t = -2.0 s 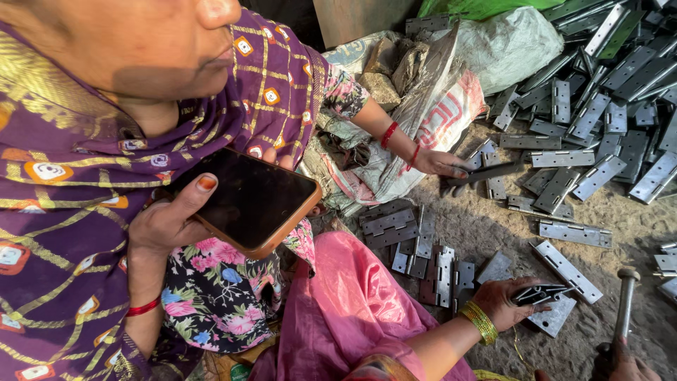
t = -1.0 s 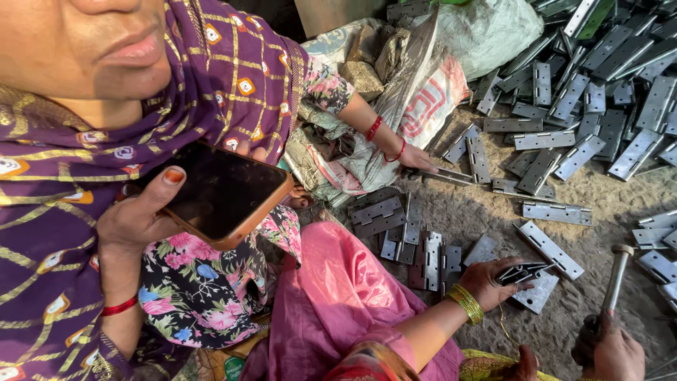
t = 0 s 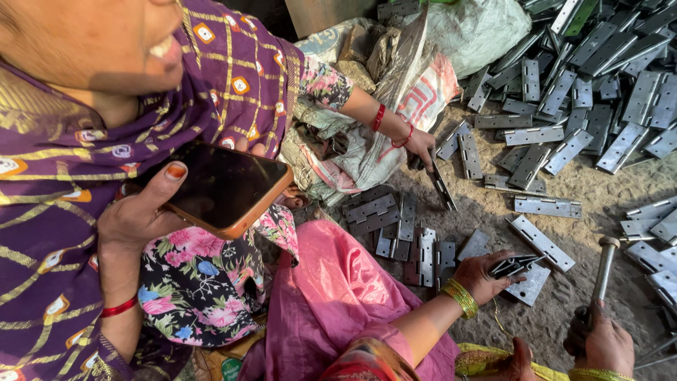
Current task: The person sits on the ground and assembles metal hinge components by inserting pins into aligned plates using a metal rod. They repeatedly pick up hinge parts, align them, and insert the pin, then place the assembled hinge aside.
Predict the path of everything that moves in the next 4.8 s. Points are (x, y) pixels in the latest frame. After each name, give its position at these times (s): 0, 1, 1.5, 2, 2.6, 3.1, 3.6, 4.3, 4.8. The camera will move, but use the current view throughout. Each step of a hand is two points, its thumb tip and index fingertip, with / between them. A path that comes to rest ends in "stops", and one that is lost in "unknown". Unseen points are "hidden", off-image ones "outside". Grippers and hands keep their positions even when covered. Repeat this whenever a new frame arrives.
metal rod with bolt head: (602, 277) outside outside outside (530, 259) hidden hidden hidden (579, 345)
bunch of steel hinges: (513, 266) (515, 268) (510, 266) (509, 258) (510, 258) (516, 259) (516, 255) (569, 276) hidden
left hand: (514, 284)/(519, 257) (508, 279)/(510, 256) (512, 280)/(509, 258) (515, 276)/(510, 257) (516, 274)/(515, 252) (515, 273)/(513, 253) (515, 271)/(511, 252) (566, 279)/(533, 279) (489, 268)/(492, 273)
right hand: (603, 302)/(583, 317) outside/(674, 340) (637, 320)/(630, 326) (613, 306)/(619, 309) (559, 306)/(565, 313) (574, 291)/(582, 306) (580, 307)/(583, 318) (566, 303)/(550, 305) unknown

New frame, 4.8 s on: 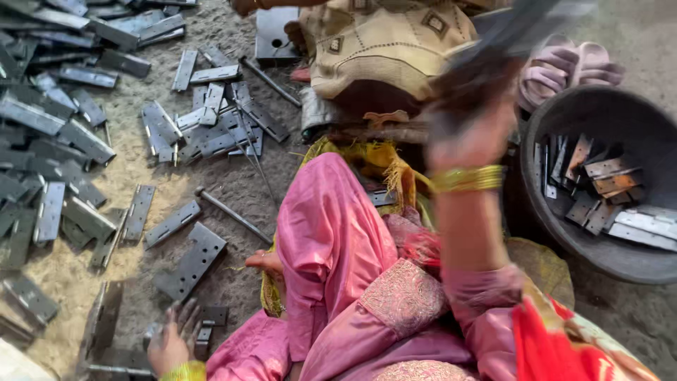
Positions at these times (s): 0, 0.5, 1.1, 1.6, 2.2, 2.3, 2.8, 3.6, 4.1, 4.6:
bunch of steel hinges: hidden hidden hidden hidden hidden hidden (160, 316) (155, 292) (169, 301) hidden
left hand: (166, 308)/(179, 297) (179, 315)/(180, 315) (176, 321)/(172, 324) (182, 313)/(177, 316) (155, 311)/(176, 307) (155, 309)/(173, 303) (134, 337)/(145, 328) (143, 315)/(139, 312) (191, 318)/(143, 307) (181, 324)/(181, 325)
right hand: (498, 71)/(484, 62) (198, 202)/(194, 200) (177, 248)/(164, 234) (163, 251)/(179, 243) (173, 305)/(185, 310) (167, 309)/(179, 314) (156, 313)/(162, 311) (173, 285)/(173, 279) (191, 280)/(183, 283) (158, 279)/(172, 274)

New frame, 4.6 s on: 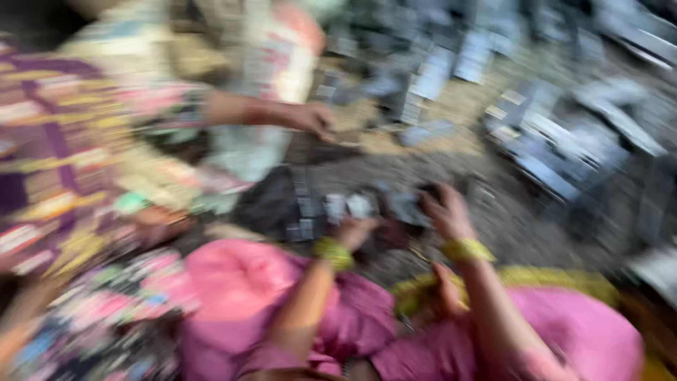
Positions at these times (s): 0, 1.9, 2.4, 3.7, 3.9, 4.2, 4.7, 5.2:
bunch of steel hinges: hidden (367, 199) (388, 214) (400, 212) (402, 214) (376, 208) (393, 216) (379, 218)
open steel hinge: hidden hidden (403, 158) (407, 156) (405, 151) (433, 148) hidden hidden
left hand: (379, 225)/(375, 222) (379, 200)/(373, 203) (384, 203)/(382, 201) (386, 196)/(387, 190) (397, 211)/(399, 204) (385, 207)/(376, 201) (391, 208)/(391, 203) (372, 194)/(371, 191)
right hand: (422, 199)/(426, 205) (428, 217)/(432, 221) (405, 225)/(420, 230) (431, 163)/(439, 158) (418, 158)/(427, 149) (446, 164)/(449, 160) (450, 228)/(447, 215) (442, 214)/(448, 206)

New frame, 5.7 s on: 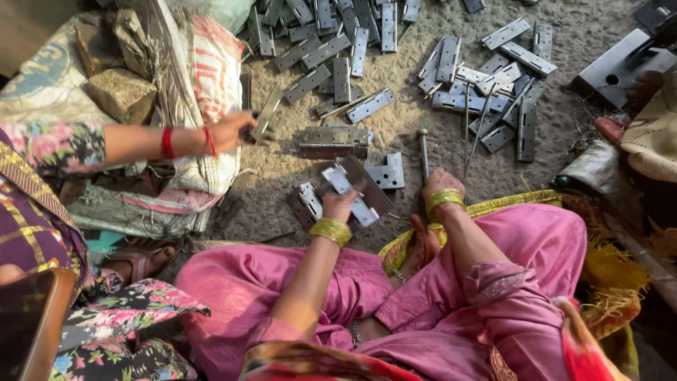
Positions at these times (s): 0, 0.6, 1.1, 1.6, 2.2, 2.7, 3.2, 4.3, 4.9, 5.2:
metal rod with bolt head: (424, 159) (507, 75) (562, 46) (545, 66) (422, 150) stops
bunch of steel hinges: (357, 190) (375, 172) (370, 163) (369, 163) (381, 154) (590, 170) hidden hidden hidden hidden
left hand: (360, 189)/(358, 191) (383, 179)/(373, 162) (374, 174)/(364, 159) (377, 170)/(364, 159) (388, 162)/(378, 156) (369, 172)/(363, 172) (349, 199)/(343, 201) (353, 192)/(346, 200) stops
right hand: (428, 187)/(438, 181) (472, 150)/(462, 150) (445, 142)/(444, 142) (430, 148)/(430, 144) (413, 173)/(421, 163) (582, 207)/(571, 197) unknown

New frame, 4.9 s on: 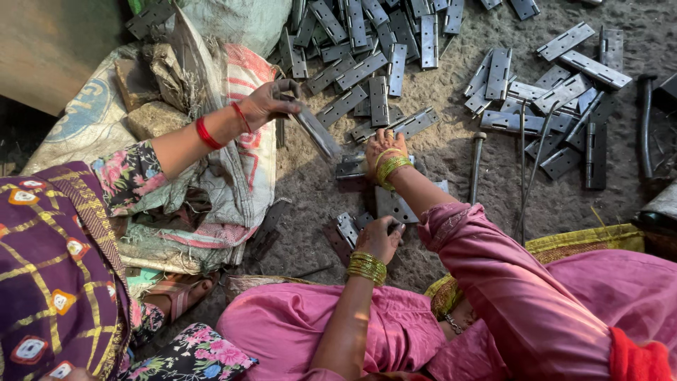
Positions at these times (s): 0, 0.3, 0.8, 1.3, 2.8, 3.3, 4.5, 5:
metal rod with bolt head: (475, 171) (475, 171) (475, 171) (475, 171) hidden (416, 199) hidden (575, 61)
bunch of steel hinges: (354, 168) (354, 168) (353, 175) (403, 150) (415, 192) (406, 203) (411, 193) (402, 196)
left hand: (405, 226)/(397, 233) (405, 226)/(397, 234) (402, 229)/(395, 234) (374, 205)/(379, 197) (427, 206)/(412, 190) (421, 207)/(409, 189) (416, 205)/(407, 187) (415, 200)/(402, 187)
right hand: (378, 167)/(382, 149) (373, 174)/(376, 154) (369, 182)/(365, 158) (401, 160)/(413, 146) (477, 205)/(476, 202) (466, 216)/(471, 213) (529, 173)/(528, 173) (494, 186)/(491, 182)

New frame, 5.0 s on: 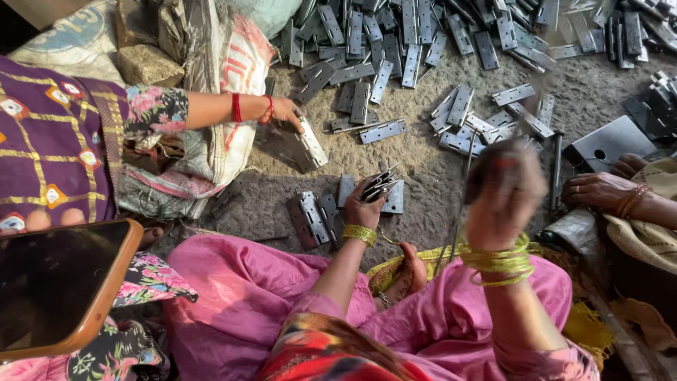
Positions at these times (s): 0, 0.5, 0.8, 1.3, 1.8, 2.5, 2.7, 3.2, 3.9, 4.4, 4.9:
metal rod with bolt head: (534, 95) (562, 86) (406, 188) (381, 193) (392, 184) (465, 191) stops
bunch of steel hinges: (377, 186) (375, 186) (380, 192) (376, 193) (384, 196) (373, 193) (384, 202) (389, 197) (456, 190) outside hidden
left hand: (387, 191)/(380, 177) (386, 194)/(377, 179) (389, 200)/(378, 186) (385, 201)/(376, 187) (386, 202)/(380, 186) (375, 201)/(370, 189) (382, 208)/(378, 194) (366, 194)/(361, 217) (374, 204)/(362, 186) (360, 219)/(330, 198) (365, 218)/(338, 199)
right hand: (458, 178)/(456, 175) (526, 161)/(505, 171) (425, 207)/(430, 210) (405, 217)/(415, 217) (410, 208)/(416, 218) (425, 205)/(431, 177) (426, 194)/(426, 170) (407, 189)/(407, 184) (472, 180)/(461, 178) outside outside

